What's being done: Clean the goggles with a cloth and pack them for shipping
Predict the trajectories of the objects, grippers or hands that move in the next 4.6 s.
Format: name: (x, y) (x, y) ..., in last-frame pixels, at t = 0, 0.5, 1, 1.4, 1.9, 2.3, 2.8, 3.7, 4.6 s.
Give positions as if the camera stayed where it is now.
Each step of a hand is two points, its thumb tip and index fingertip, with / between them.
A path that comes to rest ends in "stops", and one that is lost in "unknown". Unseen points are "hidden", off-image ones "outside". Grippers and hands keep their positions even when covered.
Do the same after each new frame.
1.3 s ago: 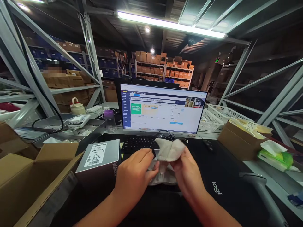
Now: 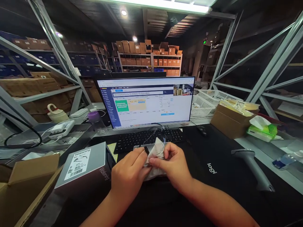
clear goggles with black arms: (152, 143) (160, 144) (163, 168) (155, 164) (153, 174) (156, 171) (156, 175) (140, 135) (152, 139)
small white cleaning cloth: (156, 153) (176, 146) (172, 164) (166, 169) (160, 170) (163, 171) (165, 175) (161, 142) (153, 156)
left hand: (151, 159)/(148, 157) (151, 157)/(153, 156) (151, 169)/(156, 172) (155, 172)/(158, 174) (149, 171)/(152, 173) (150, 171)/(153, 174) (148, 177)/(152, 181) (133, 154)/(132, 151) (149, 165)/(144, 160)
right hand: (152, 159)/(169, 158) (174, 137)/(186, 138) (175, 169)/(188, 164) (166, 176)/(178, 172) (159, 174)/(177, 171) (163, 177)/(178, 172) (163, 179)/(181, 173) (172, 139)/(172, 149) (148, 161)/(164, 165)

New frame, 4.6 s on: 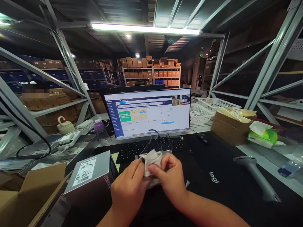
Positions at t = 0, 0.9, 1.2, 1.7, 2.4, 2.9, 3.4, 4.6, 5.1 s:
clear goggles with black arms: (151, 146) (151, 148) (148, 148) (151, 156) (155, 170) (144, 156) (140, 155) (146, 159) (149, 160)
small white cleaning cloth: (152, 162) (151, 167) (160, 155) (154, 177) (176, 143) (149, 165) (148, 161) (157, 167) (157, 162)
left hand: (149, 170)/(145, 166) (145, 168)/(148, 164) (156, 178)/(153, 157) (146, 177)/(157, 163) (144, 168)/(146, 160) (135, 163)/(132, 148) (133, 164)/(130, 149) (137, 171)/(138, 154) (140, 172)/(142, 154)
right hand: (149, 167)/(163, 171) (147, 170)/(160, 182) (159, 157)/(173, 163) (151, 179)/(168, 181) (179, 146)/(189, 146) (152, 165)/(158, 170) (151, 163)/(160, 168) (153, 164)/(153, 160) (151, 160)/(163, 159)

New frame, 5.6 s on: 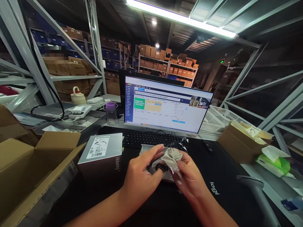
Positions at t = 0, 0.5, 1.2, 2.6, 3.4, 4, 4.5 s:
clear goggles with black arms: (169, 156) (171, 156) (173, 165) (167, 157) (175, 164) (167, 160) (168, 150)
small white cleaning cloth: (169, 161) (167, 164) (185, 159) (171, 167) (178, 159) (175, 167) (196, 149)
left hand: (157, 164)/(163, 146) (159, 163)/(164, 145) (163, 165)/(169, 150) (161, 161)/(164, 144) (165, 166)/(171, 148) (158, 163)/(163, 144) (156, 157)/(158, 139)
right hand: (176, 161)/(172, 151) (170, 165)/(170, 160) (184, 157)/(181, 153) (170, 172)/(177, 167) (178, 156)/(181, 154) (179, 166)/(177, 158) (204, 145)/(200, 142)

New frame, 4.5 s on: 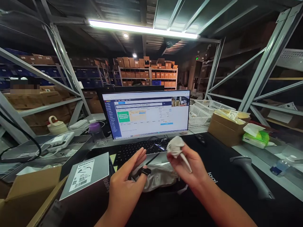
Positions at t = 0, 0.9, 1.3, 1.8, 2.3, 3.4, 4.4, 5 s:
clear goggles with black arms: (154, 156) (154, 157) (154, 159) (152, 159) (152, 162) (157, 163) (145, 151) (149, 153)
small white cleaning cloth: (177, 149) (147, 167) (181, 139) (162, 156) (156, 158) (149, 165) (188, 163) (198, 160)
left hand: (143, 167)/(142, 149) (142, 167)/(148, 152) (141, 169)/(148, 151) (142, 168)/(147, 151) (146, 171)/(148, 150) (147, 173)/(150, 151) (138, 161)/(134, 145) (141, 153)/(137, 146)
right hand: (182, 143)/(180, 140) (156, 175)/(142, 174) (185, 138)/(182, 131) (163, 152)/(166, 149) (161, 164)/(161, 151) (154, 169)/(147, 167) (193, 161)/(184, 163) (185, 197)/(183, 186)

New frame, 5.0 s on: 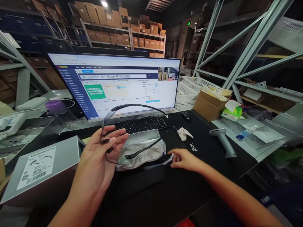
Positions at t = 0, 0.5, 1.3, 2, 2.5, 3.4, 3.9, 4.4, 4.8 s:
clear goggles with black arms: (130, 134) (130, 141) (119, 143) (125, 147) (146, 154) (165, 136) (168, 140) (197, 119) (194, 127)
grey drawstring pouch: (142, 154) (142, 154) (142, 154) (142, 154) (142, 154) (142, 154) (142, 154) (133, 153) (139, 171)
white protective paper strip: (162, 163) (195, 126) (178, 130) (190, 138) (167, 151) (158, 138) (158, 151) (196, 121) (191, 132)
left hand: (119, 135)/(113, 127) (124, 140)/(123, 131) (119, 139)/(117, 130) (130, 143)/(126, 133) (138, 158)/(139, 141) (143, 159)/(141, 142) (156, 156)/(153, 145) (161, 149)/(160, 150) (137, 182)/(143, 183)
right hand: (170, 167)/(168, 158) (194, 123)/(197, 124) (176, 130)/(180, 132) (177, 130)/(178, 134) (164, 142)/(162, 144) (179, 128)/(179, 126) (180, 138)/(177, 135) (210, 126)/(209, 126) (209, 138)/(207, 136)

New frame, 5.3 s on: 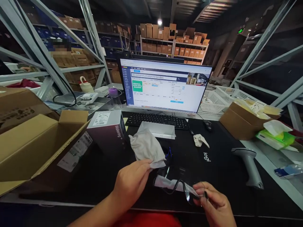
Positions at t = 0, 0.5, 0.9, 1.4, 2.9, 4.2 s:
clear goggles with black arms: (179, 185) (181, 162) (173, 172) (173, 165) (157, 165) (155, 166)
grey drawstring pouch: (148, 148) (142, 144) (142, 144) (140, 144) (133, 148) (138, 158)
white protective paper strip: (174, 185) (175, 163) (167, 170) (171, 171) (161, 160) (155, 160)
left hand: (145, 168)/(152, 168) (143, 165)/(150, 159) (144, 167)/(154, 154) (144, 166)/(157, 152) (125, 158)/(129, 151) (154, 146)/(156, 151)
right hand: (200, 197)/(196, 194) (196, 184)/(194, 180) (187, 190)/(184, 187) (183, 187)/(182, 182) (171, 173)/(162, 167) (165, 166)/(160, 165)

